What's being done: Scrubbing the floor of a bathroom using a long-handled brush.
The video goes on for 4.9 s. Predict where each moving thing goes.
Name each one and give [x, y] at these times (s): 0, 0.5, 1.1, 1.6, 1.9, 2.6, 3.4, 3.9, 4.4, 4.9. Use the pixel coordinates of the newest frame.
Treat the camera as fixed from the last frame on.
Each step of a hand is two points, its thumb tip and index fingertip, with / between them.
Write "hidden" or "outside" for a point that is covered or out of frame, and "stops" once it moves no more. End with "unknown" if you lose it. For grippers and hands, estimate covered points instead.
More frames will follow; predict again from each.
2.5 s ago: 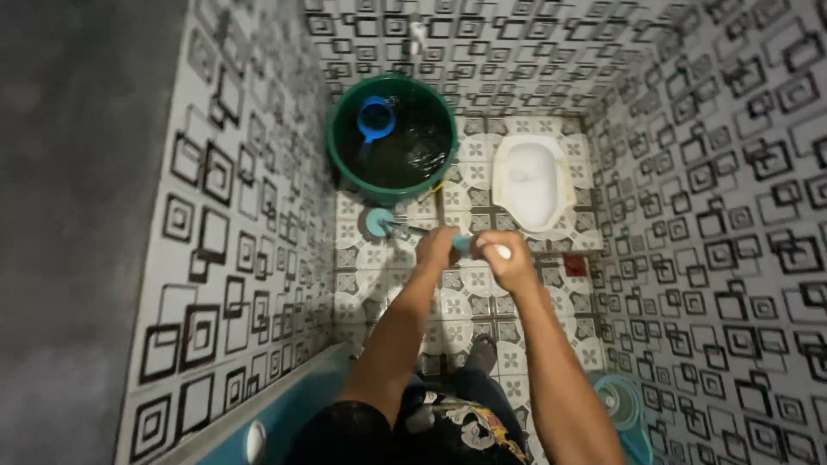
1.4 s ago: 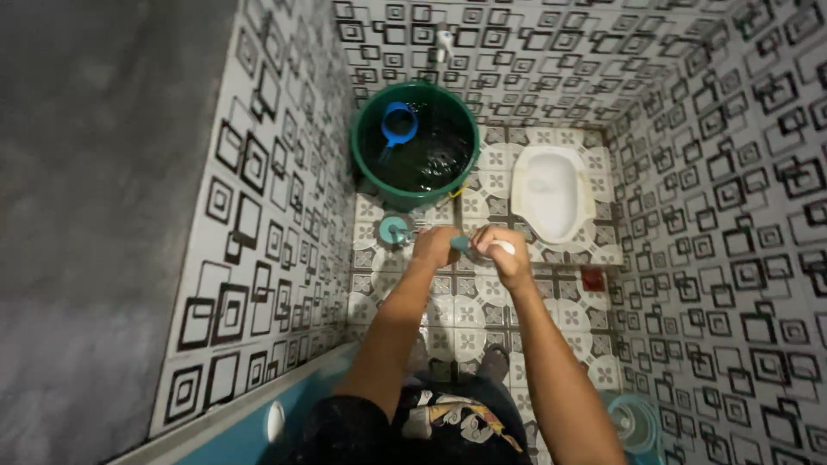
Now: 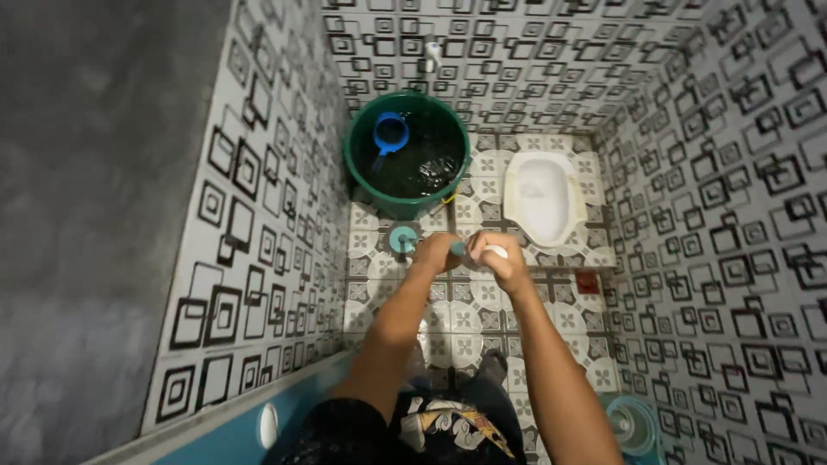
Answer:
long-handled brush with round teal head: [456, 249] [444, 253] [522, 257] [499, 273] [460, 297] [514, 290] [427, 289] [457, 285] [500, 278] [440, 271]
left hand: [459, 256]/[458, 249] [440, 259]/[441, 246] [516, 241]/[516, 247] [489, 276]/[486, 268] [459, 295]/[451, 291] [517, 293]/[515, 286] [430, 285]/[427, 273] [456, 290]/[454, 278] [501, 283]/[499, 277] [444, 274]/[441, 266]
right hand: [481, 255]/[478, 259] [469, 262]/[469, 266] [552, 268]/[550, 272] [541, 283]/[539, 286] [493, 312]/[495, 316] [540, 293]/[537, 309] [454, 319]/[454, 322] [485, 300]/[484, 305] [525, 293]/[524, 299] [461, 283]/[463, 292]

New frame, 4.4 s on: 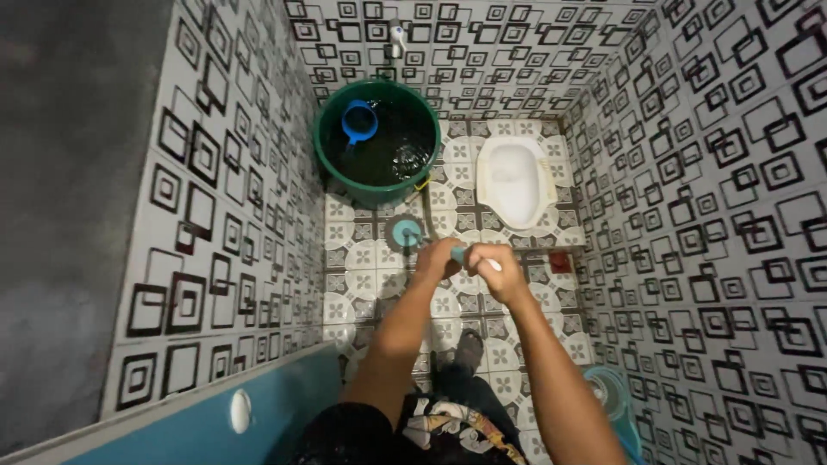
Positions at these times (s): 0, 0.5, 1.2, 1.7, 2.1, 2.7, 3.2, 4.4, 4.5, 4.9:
long-handled brush with round teal head: [456, 253] [399, 253] [425, 258] [412, 246] [384, 255] [430, 254] [416, 256] [484, 290] [482, 292] [442, 310]
left hand: [461, 260]/[460, 255] [408, 257]/[405, 249] [428, 266]/[429, 260] [424, 250]/[418, 246] [390, 256]/[389, 251] [435, 261]/[436, 257] [426, 263]/[424, 253] [481, 289]/[480, 282] [476, 293]/[477, 284] [437, 312]/[436, 302]
right hand: [475, 262]/[475, 269] [413, 259]/[417, 268] [435, 263]/[436, 273] [425, 259]/[427, 265] [399, 269]/[402, 273] [438, 263]/[443, 272] [429, 268]/[431, 273] [513, 309]/[516, 313] [519, 313]/[519, 317] [479, 323]/[480, 325]

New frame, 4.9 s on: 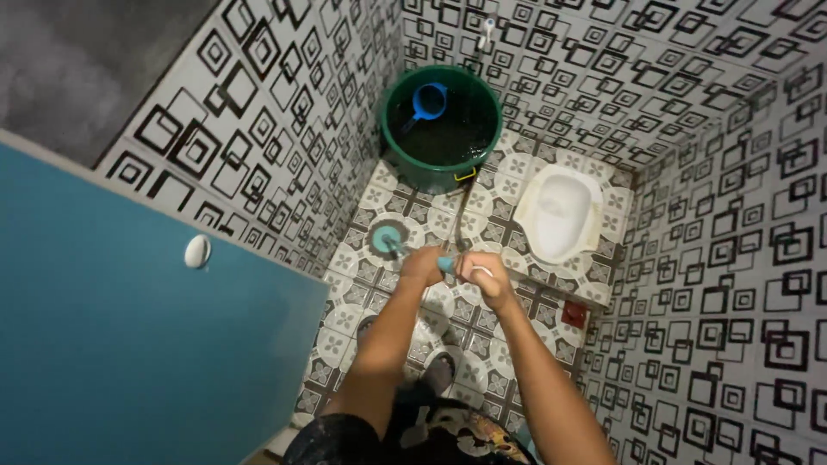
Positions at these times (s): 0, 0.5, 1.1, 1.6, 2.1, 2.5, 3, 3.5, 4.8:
long-handled brush with round teal head: [445, 264] [489, 279] [487, 273] [422, 261] [467, 262] [460, 260] [463, 252] [474, 259] [571, 231]
left hand: [440, 272]/[443, 263] [478, 287]/[486, 274] [484, 278]/[489, 271] [418, 269]/[424, 260] [461, 271]/[468, 264] [467, 247]/[467, 260] [475, 267]/[483, 253] [495, 272]/[502, 255] [570, 246]/[572, 236]
right hand: [472, 275]/[472, 280] [521, 290]/[515, 297] [515, 288]/[515, 294] [446, 266]/[448, 273] [491, 266]/[489, 276] [457, 258]/[463, 258] [470, 226]/[473, 235] [470, 257]/[476, 264] [586, 235]/[590, 240]

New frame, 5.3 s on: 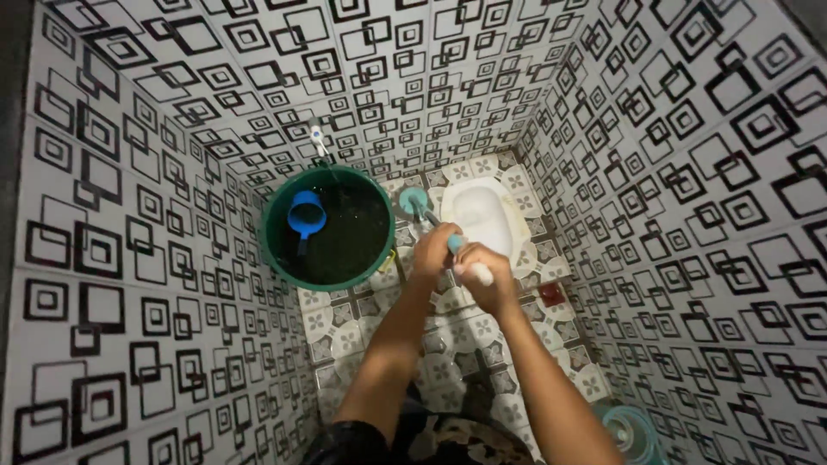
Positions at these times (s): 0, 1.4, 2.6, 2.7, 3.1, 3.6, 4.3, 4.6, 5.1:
long-handled brush with round teal head: [454, 242] [450, 207] [360, 197] [360, 188] [370, 154] [390, 130] [431, 103] [437, 107] [412, 125]
left hand: [457, 244]/[458, 234] [458, 211]/[456, 202] [375, 187]/[364, 175] [356, 177]/[340, 167] [371, 146]/[366, 137] [396, 121]/[391, 119] [463, 74]/[449, 81] [468, 96]/[454, 102] [440, 123]/[428, 131]
right hand: [458, 267]/[464, 270] [467, 208]/[466, 210] [356, 219]/[343, 171] [374, 201]/[356, 158] [369, 166]/[361, 154] [384, 149]/[384, 140] [439, 113]/[438, 122] [450, 118]/[430, 122] [410, 147]/[408, 137]

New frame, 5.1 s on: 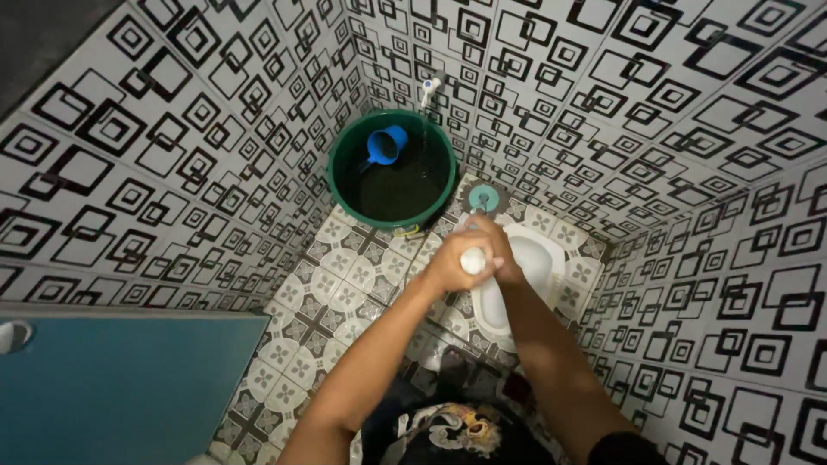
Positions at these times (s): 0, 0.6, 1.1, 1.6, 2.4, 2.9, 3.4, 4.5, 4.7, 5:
long-handled brush with round teal head: [477, 235] [471, 234] [476, 254] [470, 245] [458, 237] [463, 243] [495, 255] [419, 254] [413, 256] [411, 251]
left hand: [500, 264]/[484, 262] [490, 265]/[475, 265] [504, 295]/[504, 269] [481, 270]/[487, 268] [463, 259]/[470, 259] [467, 283]/[474, 283] [494, 305]/[501, 304] [397, 289]/[403, 290] [392, 294]/[397, 294] [395, 296]/[400, 294]
right hand: [463, 245]/[468, 233] [468, 230]/[464, 222] [477, 249]/[463, 240] [461, 256]/[462, 245] [453, 255]/[449, 229] [458, 243]/[458, 228] [494, 247]/[491, 236] [431, 255]/[422, 239] [426, 254]/[418, 240] [420, 247]/[417, 233]

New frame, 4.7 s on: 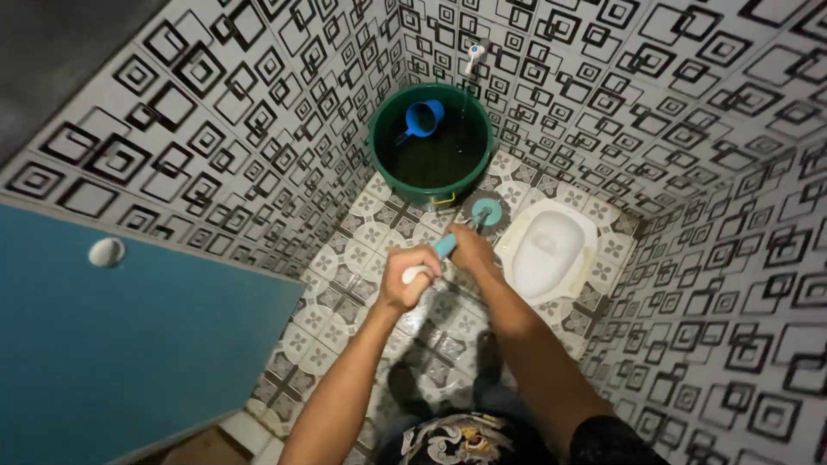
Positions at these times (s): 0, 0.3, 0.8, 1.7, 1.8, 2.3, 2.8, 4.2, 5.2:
long-handled brush with round teal head: [446, 245] [444, 241] [460, 233] [449, 241] [452, 240] [474, 236] [467, 237] [485, 251] [455, 257]
left hand: [428, 275]/[433, 275] [430, 278]/[435, 276] [450, 268]/[454, 267] [439, 274]/[445, 273] [443, 275]/[449, 273] [472, 275]/[475, 271] [469, 275]/[470, 277] [477, 293]/[481, 292] [452, 286]/[454, 289]
right hand: [455, 248]/[448, 234] [450, 241]/[447, 227] [459, 228]/[460, 217] [449, 245]/[449, 230] [453, 239]/[450, 228] [469, 240]/[473, 223] [462, 238]/[467, 222] [480, 250]/[486, 242] [456, 256]/[455, 251]

